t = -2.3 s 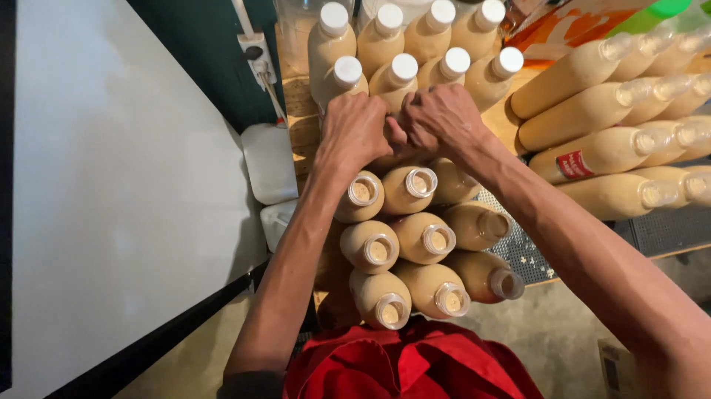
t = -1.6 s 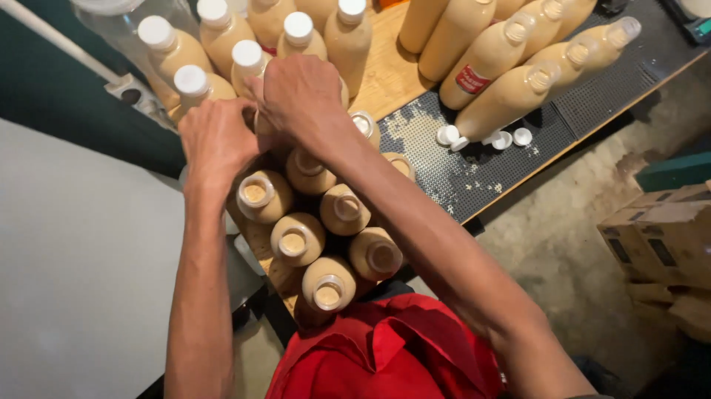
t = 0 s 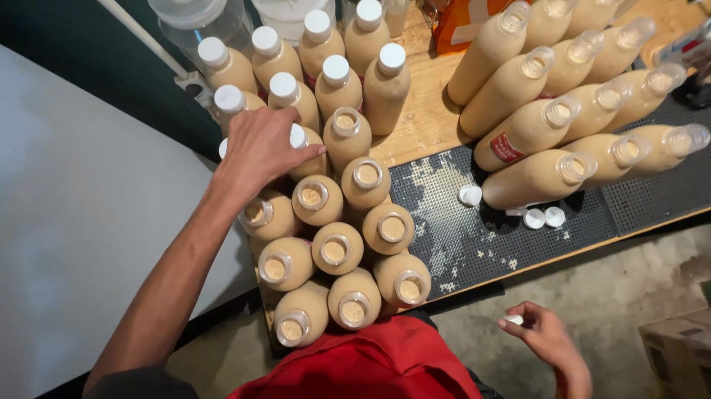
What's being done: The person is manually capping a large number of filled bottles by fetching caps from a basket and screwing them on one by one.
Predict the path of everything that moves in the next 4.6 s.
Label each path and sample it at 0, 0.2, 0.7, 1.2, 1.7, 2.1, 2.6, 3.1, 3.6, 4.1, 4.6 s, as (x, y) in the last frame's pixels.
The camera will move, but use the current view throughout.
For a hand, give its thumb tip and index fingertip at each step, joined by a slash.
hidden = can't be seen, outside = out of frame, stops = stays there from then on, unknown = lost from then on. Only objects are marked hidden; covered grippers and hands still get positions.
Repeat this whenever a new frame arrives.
white bottle cap: (513, 320) (509, 232) (344, 107) (336, 113) (330, 115) hidden hidden hidden (341, 107) hidden hidden
left hand: (325, 143)/(283, 138) (330, 139)/(291, 135) (350, 145)/(326, 123) (328, 136)/(318, 128) (318, 132)/(323, 123) (326, 140)/(322, 126) (323, 136)/(325, 122) (326, 138)/(322, 126) (342, 139)/(318, 126) (341, 137)/(319, 128) (317, 133)/(324, 125)
right hand: (512, 327)/(523, 315) (503, 239)/(505, 223) (339, 122)/(335, 90) (354, 126)/(345, 115) (344, 116)/(338, 107) (359, 100)/(359, 114) (355, 107)/(343, 112) (329, 112)/(364, 105) (334, 128)/(345, 87) (334, 116)/(350, 96) (343, 97)/(356, 114)

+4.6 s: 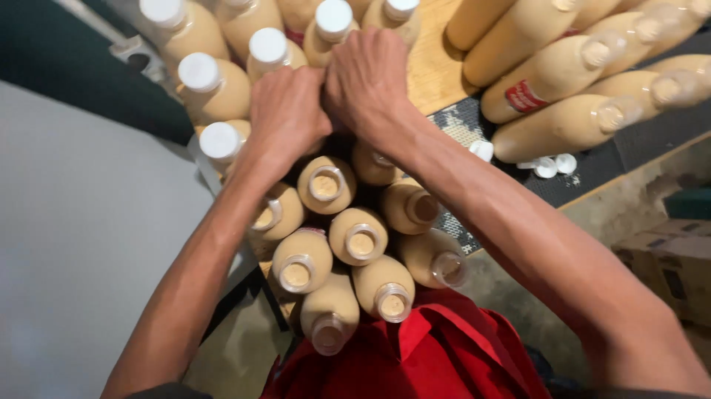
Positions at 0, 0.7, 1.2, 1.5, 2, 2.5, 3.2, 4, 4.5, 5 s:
white bottle cap: (482, 150) (469, 146) (431, 180) (377, 228) hidden hidden hidden (255, 209) stops
white bottle cap: hidden hidden (447, 156) (447, 156) (447, 156) (447, 156) (447, 156) (472, 164) (591, 270) (315, 194)
left hand: (313, 110)/(318, 98) (359, 122)/(332, 83) (201, 168)/(197, 132) (277, 253)/(236, 211) (270, 238)/(247, 209) (263, 244)/(242, 207) (232, 227)/(242, 209) (278, 234)/(249, 205) (283, 227)/(254, 188) (303, 205)/(304, 172)
right hand: (336, 59)/(353, 78) (474, 160)/(476, 137) (524, 265)/(525, 258) (392, 251)/(377, 201) (269, 221)/(265, 217) (274, 204)/(283, 197) (257, 198)/(263, 209) (463, 173)/(471, 165) (589, 282)/(606, 284) (328, 205)/(318, 188)

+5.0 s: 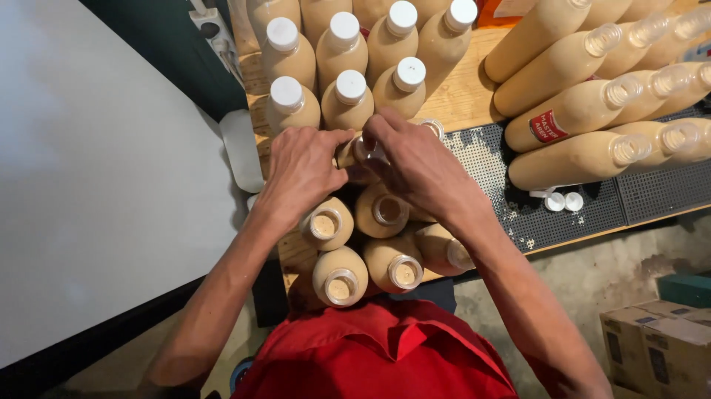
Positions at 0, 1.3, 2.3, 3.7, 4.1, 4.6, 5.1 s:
left hand: (345, 170)/(352, 141) (344, 167)/(344, 163) (396, 172)/(382, 147) (393, 151)/(399, 139) (402, 151)/(394, 144) (402, 155)/(403, 143) (446, 160)/(436, 118)
right hand: (374, 165)/(371, 146) (365, 148)/(380, 158) (542, 200)/(558, 202) (417, 145)/(448, 127) (408, 146)/(430, 124) (426, 117)/(436, 141) (587, 219)/(592, 205)

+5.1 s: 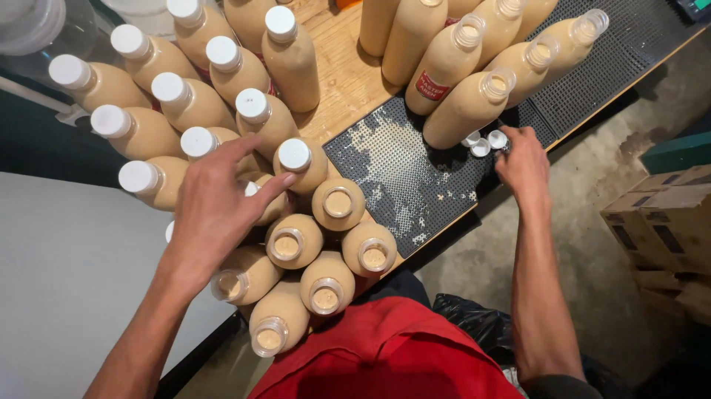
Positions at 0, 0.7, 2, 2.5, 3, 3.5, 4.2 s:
white bottle cap: (498, 140) (570, 191) hidden hidden hidden hidden (224, 284)
left hand: (290, 180)/(266, 143) (142, 323)/(124, 311) (209, 304)/(201, 275) (221, 319)/(200, 288) (223, 303)/(201, 295) (182, 319)/(205, 275) (193, 355)/(172, 322)
right hand: (502, 152)/(502, 137) (568, 197)/(569, 180) (191, 322)/(189, 329) (231, 305)/(207, 314) (203, 297)/(218, 274) (228, 272)/(219, 296) (470, 152)/(486, 144)

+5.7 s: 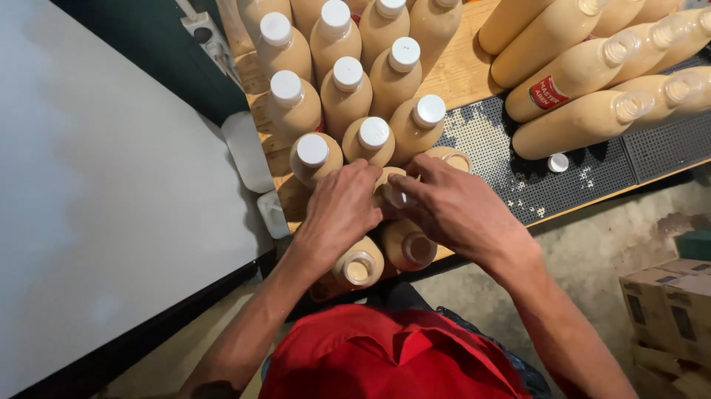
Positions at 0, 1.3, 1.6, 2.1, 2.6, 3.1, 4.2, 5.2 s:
white bottle cap: (558, 163) (558, 163) (558, 163) (558, 163) (550, 188) (537, 252) (447, 171) hidden
left hand: (380, 210)/(373, 189) (376, 215)/(373, 192) (369, 204)/(372, 197) (412, 210)/(393, 177) (428, 209)/(423, 177) (460, 196)/(444, 160) (410, 186)/(417, 173) (413, 183)/(421, 173)
right hand: (408, 210)/(399, 183) (389, 202)/(416, 183) (399, 196)/(411, 204) (610, 176)/(603, 192) (550, 193)/(556, 181) (538, 266)/(537, 244) (445, 187)/(466, 169) (441, 143)/(467, 173)

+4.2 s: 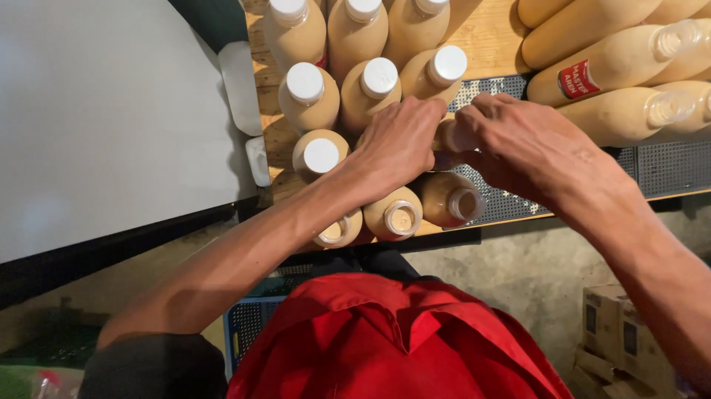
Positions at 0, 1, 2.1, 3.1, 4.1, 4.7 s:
left hand: (413, 146)/(424, 132) (417, 143)/(427, 133) (701, 367)/(684, 354) outside outside outside
right hand: (451, 153)/(479, 137) (458, 104)/(477, 144) outside outside outside outside

